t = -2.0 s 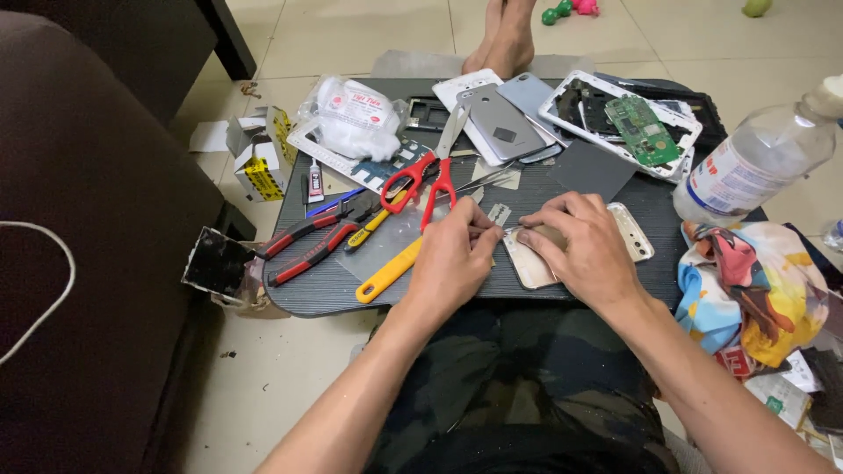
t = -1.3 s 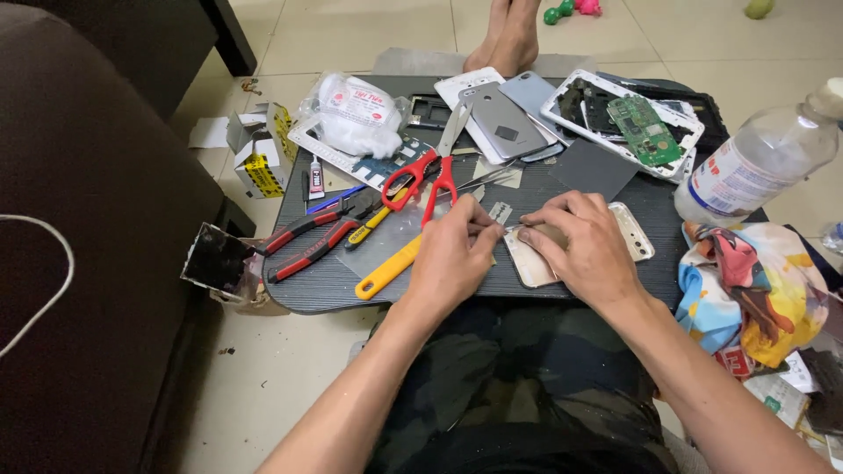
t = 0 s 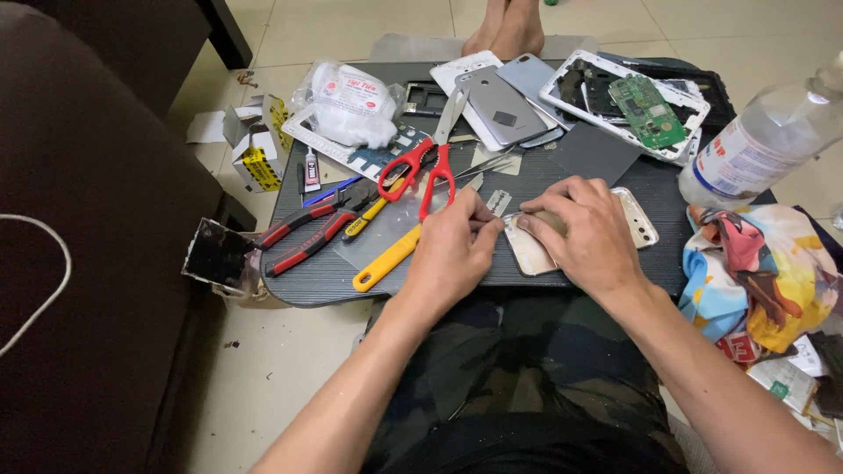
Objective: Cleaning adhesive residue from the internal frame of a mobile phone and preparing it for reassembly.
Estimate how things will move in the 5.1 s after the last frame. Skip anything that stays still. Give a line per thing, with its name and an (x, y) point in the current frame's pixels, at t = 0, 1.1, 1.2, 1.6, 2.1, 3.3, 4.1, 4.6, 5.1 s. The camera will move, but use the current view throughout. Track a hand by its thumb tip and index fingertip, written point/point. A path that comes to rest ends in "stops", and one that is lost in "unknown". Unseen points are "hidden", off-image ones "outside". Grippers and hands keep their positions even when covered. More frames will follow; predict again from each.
metal tweezers: (483, 165) (483, 165) (483, 165) (483, 165) (489, 163) (477, 222) (469, 223) stops
left hand: (496, 224)/(490, 221) (497, 228)/(488, 223) (496, 224)/(486, 221) (484, 210)/(476, 203) (487, 177)/(475, 169) (483, 226)/(469, 228) (488, 232)/(477, 235) (491, 238)/(485, 234) (491, 238)/(496, 224)
right hand: (527, 218)/(525, 208) (526, 218)/(524, 209) (525, 218)/(524, 208) (530, 214)/(530, 204) (543, 209)/(535, 205) (535, 208)/(534, 206) stops

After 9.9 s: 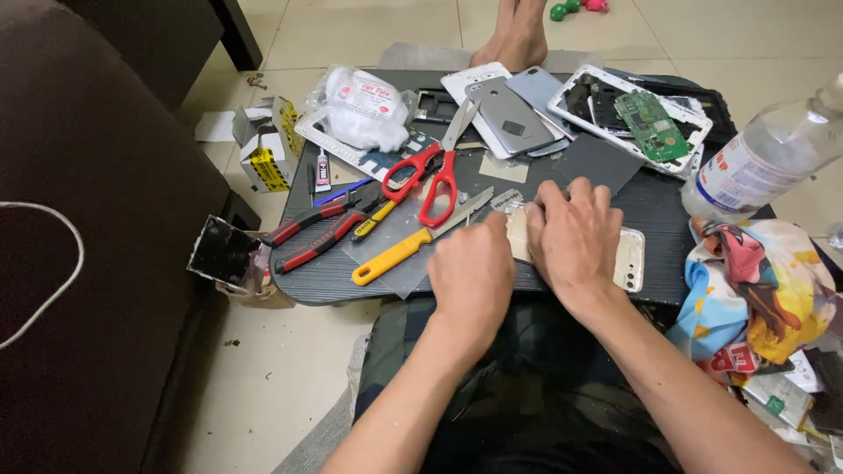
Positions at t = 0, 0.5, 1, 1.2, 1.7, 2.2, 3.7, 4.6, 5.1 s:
metal tweezers: (469, 224) hidden hidden hidden (466, 223) (466, 232) hidden (476, 197) (464, 204)
left hand: (493, 240)/(499, 229) (494, 227)/(498, 220) (491, 226)/(495, 218) (492, 223)/(496, 217) (485, 215)/(492, 215) (482, 205)/(487, 204) (491, 220)/(481, 231) (473, 203)/(472, 210) (474, 205)/(466, 207)
right hand: (535, 205)/(542, 211) (534, 205)/(544, 210) (534, 203)/(544, 210) (535, 205)/(544, 209) (535, 205)/(543, 208) (537, 203)/(543, 203) (533, 211)/(536, 212) (530, 217)/(532, 214) (522, 216)/(527, 224)

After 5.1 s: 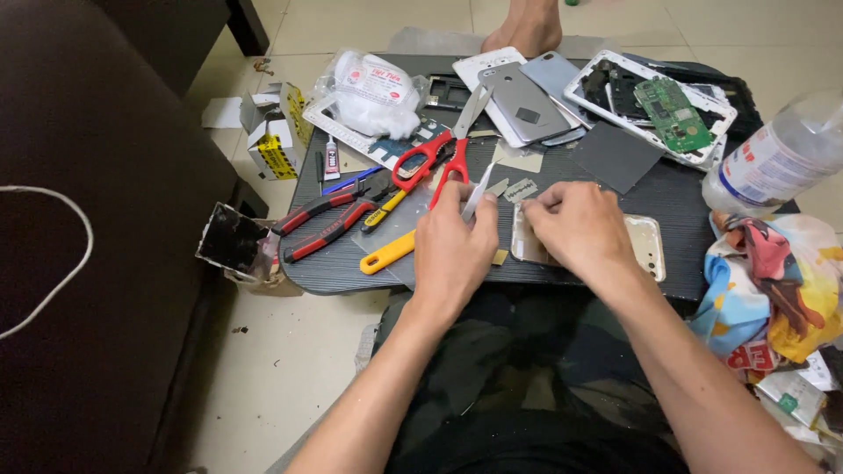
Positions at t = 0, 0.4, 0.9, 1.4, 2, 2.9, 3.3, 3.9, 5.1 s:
gold phone back cover: (587, 241) (580, 233) (578, 230) (578, 227) (579, 222) (576, 225) (583, 241) (589, 243) (594, 253)
metal tweezers: (476, 196) (472, 196) (473, 196) (481, 196) (490, 198) (482, 198) (492, 191) (448, 190) (454, 210)
yellow-handled knife: (415, 240) (415, 240) (411, 238) (434, 226) stops
left hand: (486, 198)/(477, 199) (480, 198)/(471, 196) (479, 198)/(469, 202) (489, 210)/(474, 203) (490, 218)/(470, 199) (492, 198)/(479, 201) (494, 211)/(490, 180) (449, 205)/(439, 182) (549, 202)/(547, 209)
right hand: (533, 209)/(538, 218) (515, 208)/(520, 219) (514, 211)/(515, 221) (510, 211)/(510, 224) (513, 210)/(513, 219) (541, 201)/(544, 200) (554, 210)/(543, 195) (564, 203)/(561, 198) (613, 185)/(581, 194)

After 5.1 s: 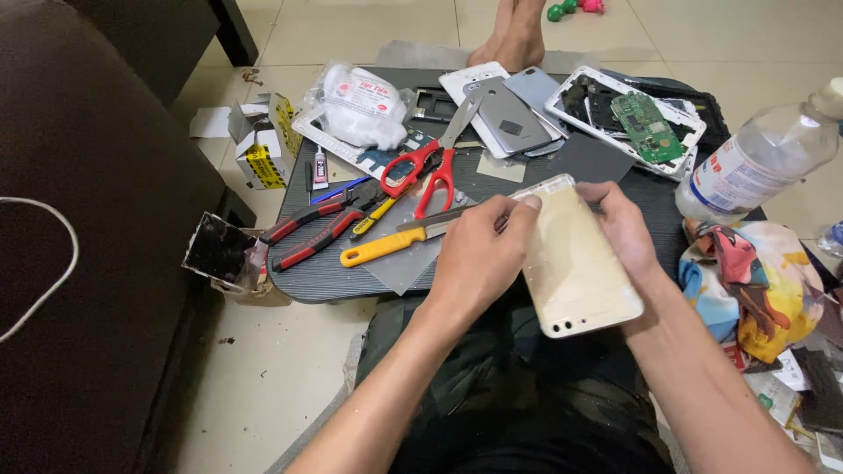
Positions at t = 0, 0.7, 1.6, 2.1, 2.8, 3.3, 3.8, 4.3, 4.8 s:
gold phone back cover: (574, 257) (558, 280) (553, 280) (555, 276) (547, 278) stops
left hand: (529, 208)/(529, 215) (534, 224)/(524, 218) (531, 218)/(514, 227) (527, 220)/(521, 226) (527, 212)/(513, 231) (523, 217)/(511, 231) (543, 210)/(521, 222) (544, 211)/(524, 206) (541, 211)/(529, 222)
right hand: (591, 192)/(562, 201) (569, 203)/(543, 226) (567, 188)/(541, 217) (561, 188)/(535, 217) (557, 200)/(531, 226) (568, 203)/(533, 223) (573, 192)/(518, 190) (576, 202)/(515, 194) (573, 204)/(512, 196)

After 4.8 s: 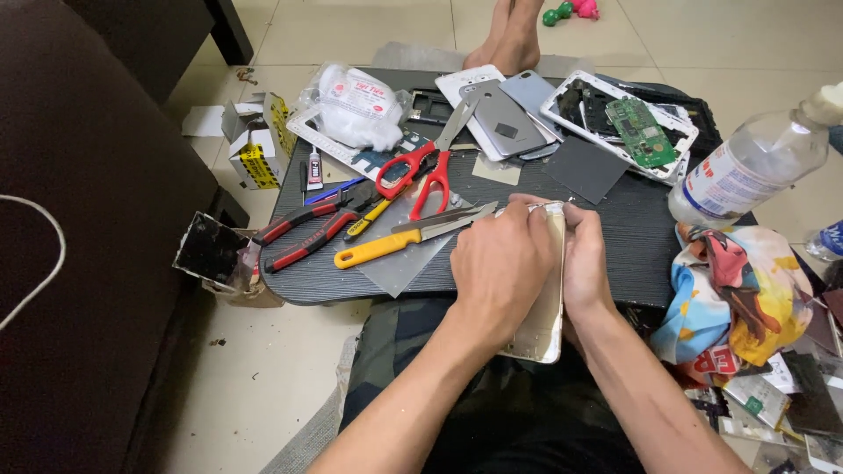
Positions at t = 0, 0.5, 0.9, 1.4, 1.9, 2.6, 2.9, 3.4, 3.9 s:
left hand: (538, 214)/(526, 225) (531, 216)/(530, 234) (534, 216)/(528, 243) (531, 208)/(527, 236) (540, 218)/(529, 239) (538, 218)/(528, 232) (530, 219)/(520, 235) (549, 223)/(533, 239) (517, 224)/(519, 239)

